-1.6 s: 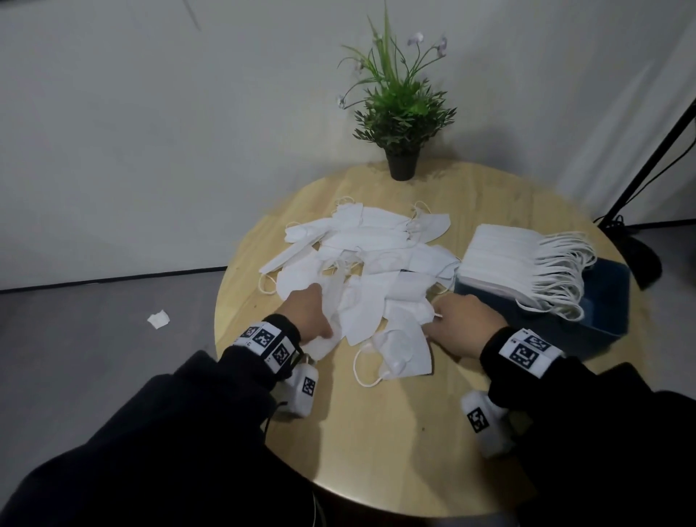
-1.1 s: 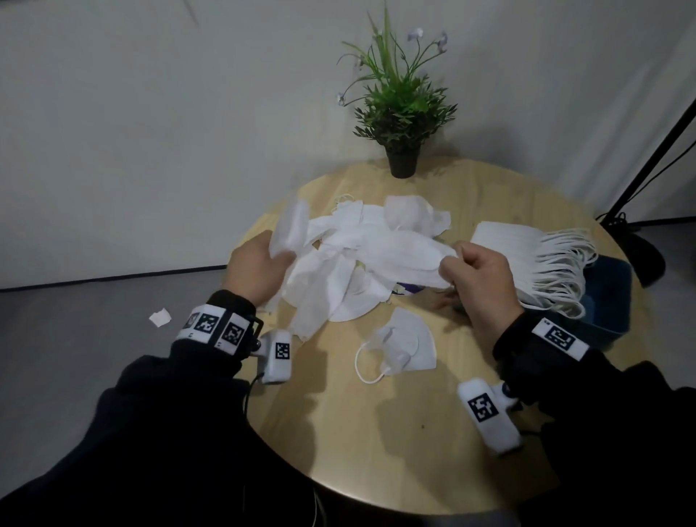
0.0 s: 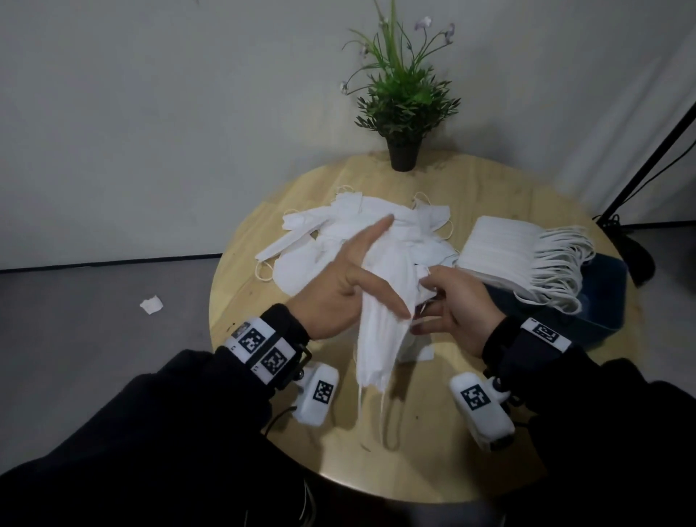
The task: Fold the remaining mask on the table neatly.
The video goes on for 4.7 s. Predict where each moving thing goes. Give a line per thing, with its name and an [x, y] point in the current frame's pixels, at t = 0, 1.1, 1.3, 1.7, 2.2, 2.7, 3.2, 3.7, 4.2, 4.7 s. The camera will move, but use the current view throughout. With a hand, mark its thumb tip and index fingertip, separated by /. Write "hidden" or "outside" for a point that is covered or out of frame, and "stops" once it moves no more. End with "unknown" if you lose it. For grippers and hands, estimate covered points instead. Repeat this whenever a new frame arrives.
white fish-shaped face mask: [381, 321] [366, 300] [406, 302] [429, 325] [363, 266] [379, 305] [386, 325] [379, 345] [403, 326] [406, 398]
white fish-shaped face mask: [413, 283] [407, 322] [424, 335] [439, 319] [397, 312] [378, 319] [386, 336] [382, 353] [403, 338] [406, 403]
left hand: [381, 294]/[404, 307] [386, 273]/[379, 270] [408, 307]/[403, 305] [410, 304]/[398, 295] [349, 250]/[357, 250] [377, 291]/[382, 276] [385, 312]/[381, 310] [342, 349]/[312, 353] [317, 303]/[315, 289] [312, 377]/[315, 366]
right hand: [422, 284]/[410, 283] [416, 268]/[427, 275] [414, 267]/[430, 278] [423, 259]/[427, 268] [418, 266]/[407, 281] [432, 261]/[429, 286] [411, 307]/[430, 318] [480, 283]/[490, 295] [489, 319]/[492, 322] [478, 366]/[485, 377]

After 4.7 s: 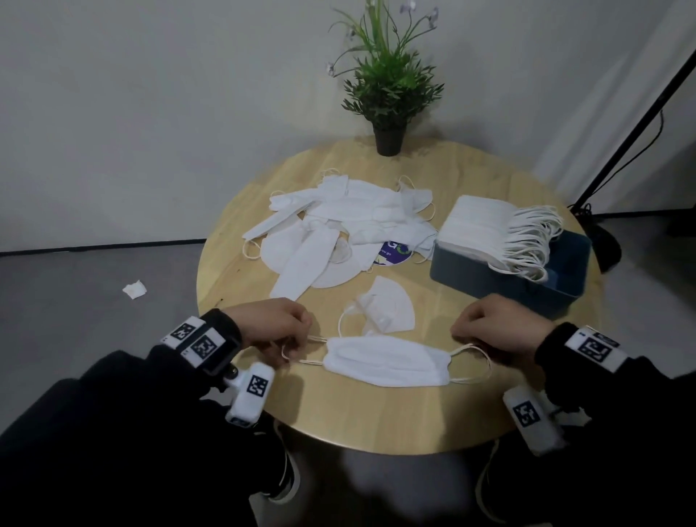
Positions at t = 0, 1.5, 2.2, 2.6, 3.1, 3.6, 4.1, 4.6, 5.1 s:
white fish-shaped face mask: [306, 262] [435, 219] [434, 234] [410, 226] [412, 231] [407, 236] [397, 256] [375, 294] [411, 334]
white fish-shaped face mask: [370, 231] [371, 232] [358, 189] [372, 239] [336, 186] [399, 240] [384, 259] [371, 281] [402, 311]
left hand: [299, 345]/[302, 335] [375, 258]/[361, 254] [330, 186]/[334, 195] [399, 261]/[388, 237] [332, 193]/[326, 185] [383, 255]/[379, 215] [372, 278]/[371, 255] [351, 297]/[347, 285] [321, 323]/[307, 316]
right hand: [454, 333]/[461, 342] [437, 241]/[430, 243] [427, 247]/[418, 249] [407, 247]/[391, 241] [410, 249]/[405, 244] [401, 255]/[387, 243] [413, 246]/[404, 239] [401, 287]/[421, 286] [491, 269]/[493, 278]

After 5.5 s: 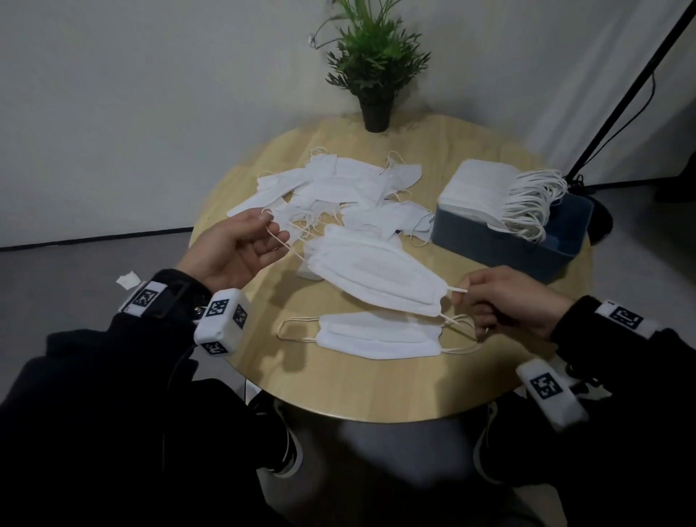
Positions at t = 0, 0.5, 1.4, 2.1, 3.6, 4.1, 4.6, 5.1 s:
white fish-shaped face mask: [377, 273] [368, 275] [379, 328] [377, 321] stops
white fish-shaped face mask: [264, 197] [264, 197] [264, 197] [264, 197] [273, 185] [274, 202] [259, 152] [279, 162]
white fish-shaped face mask: hidden hidden [391, 217] [391, 217] [367, 217] [348, 233] [354, 224] [359, 215]
left hand: [271, 216]/[269, 217] [254, 211]/[242, 237] [317, 309]/[305, 287] [338, 345]/[346, 314] [266, 211]/[257, 187] [264, 189]/[251, 197] [246, 162]/[248, 163] [266, 189]/[271, 178]
right hand: [463, 305]/[454, 307] [460, 289]/[484, 295] [436, 305]/[447, 284] [415, 344]/[402, 310] [387, 218]/[392, 198] [370, 245]/[367, 235] [388, 235]/[383, 228] [383, 223]/[394, 189]

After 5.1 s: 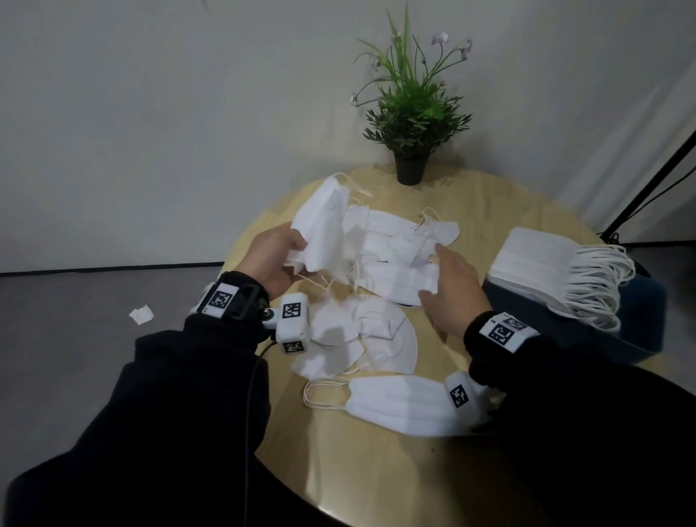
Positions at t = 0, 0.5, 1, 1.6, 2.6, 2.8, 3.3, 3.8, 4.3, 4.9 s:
white fish-shaped face mask: [321, 225] [312, 222] [314, 230] [398, 255] [360, 258] [358, 260] [408, 287] [417, 374] [420, 404] [417, 406]
white fish-shaped face mask: [398, 280] [394, 283] [414, 250] [492, 279] [374, 275] [372, 277] [411, 305] [421, 395] [424, 424] hidden
left hand: [303, 250]/[309, 239] [314, 246]/[312, 234] [318, 233]/[318, 220] [391, 269]/[393, 267] [364, 266]/[354, 248] [360, 265]/[347, 246] [282, 241]/[280, 248] [302, 349]/[305, 326] [311, 381]/[308, 371] [377, 404]/[371, 364]
right hand: [423, 290]/[435, 252] [422, 306]/[423, 286] [420, 265]/[417, 257] [451, 286]/[455, 276] [482, 273]/[465, 285] [462, 261]/[469, 297] [516, 288]/[568, 312] [531, 387]/[525, 374] [539, 417]/[518, 399] [461, 422]/[455, 364]

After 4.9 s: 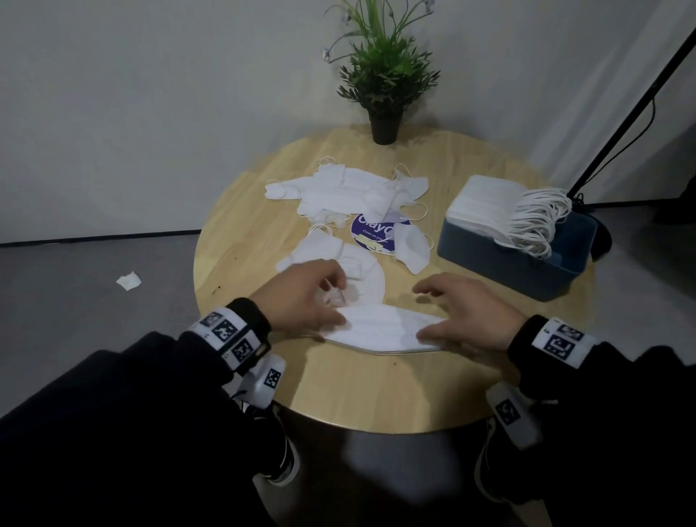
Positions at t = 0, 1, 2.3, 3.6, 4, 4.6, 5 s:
white fish-shaped face mask: [343, 188] [343, 188] [353, 141] [295, 164] [317, 183] [331, 187] [348, 185]
white fish-shaped face mask: hidden hidden hidden [383, 272] [390, 281] [420, 201] [439, 187]
left hand: [345, 325]/[340, 292] [324, 298]/[340, 279] [339, 152]/[325, 141] [279, 172]/[281, 194] [305, 194]/[304, 177] [333, 191]/[333, 179] [347, 193]/[350, 182]
right hand: [416, 336]/[414, 292] [388, 330]/[381, 319] [385, 244]/[388, 233] [403, 223]/[398, 210] [398, 269]/[391, 258] [432, 186]/[430, 177] [447, 176]/[453, 170]

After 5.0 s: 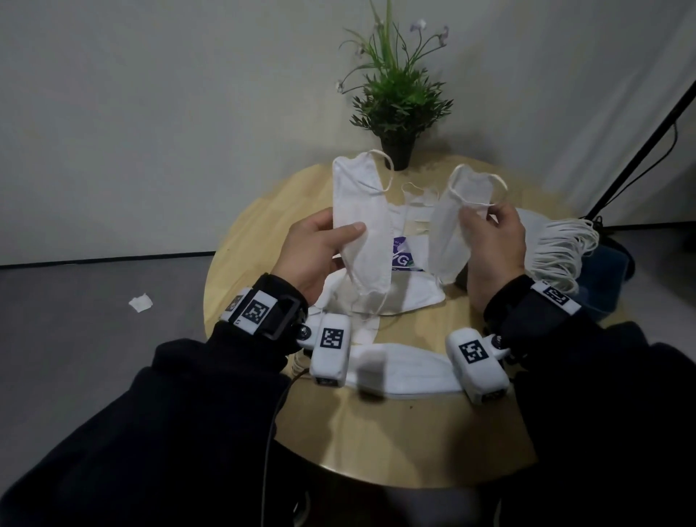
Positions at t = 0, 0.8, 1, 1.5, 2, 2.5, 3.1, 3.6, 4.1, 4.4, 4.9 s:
white fish-shaped face mask: [362, 223] [401, 245] [393, 255] [369, 273] [387, 275] [413, 289] [392, 349] [393, 364] stops
white fish-shaped face mask: [457, 223] [433, 218] [411, 246] [377, 281] [390, 284] [413, 298] [392, 361] [393, 375] hidden hidden hidden
left hand: [361, 228]/[364, 216] [399, 246]/[396, 243] [390, 253]/[383, 256] [363, 274]/[369, 250] [360, 287]/[354, 293] [317, 278]/[309, 280] [290, 332]/[298, 313] [291, 351]/[295, 340] [342, 360]/[340, 320] [359, 390]/[374, 349] [363, 391]/[369, 359]
right hand: [464, 211]/[471, 204] [426, 212]/[433, 210] [442, 214]/[440, 221] [401, 250]/[419, 263] [465, 227]/[497, 240] [503, 263]/[541, 274] [503, 351]/[497, 347] [505, 372]/[501, 358] [444, 358]/[442, 320] [423, 399]/[401, 324] [428, 391]/[405, 333]

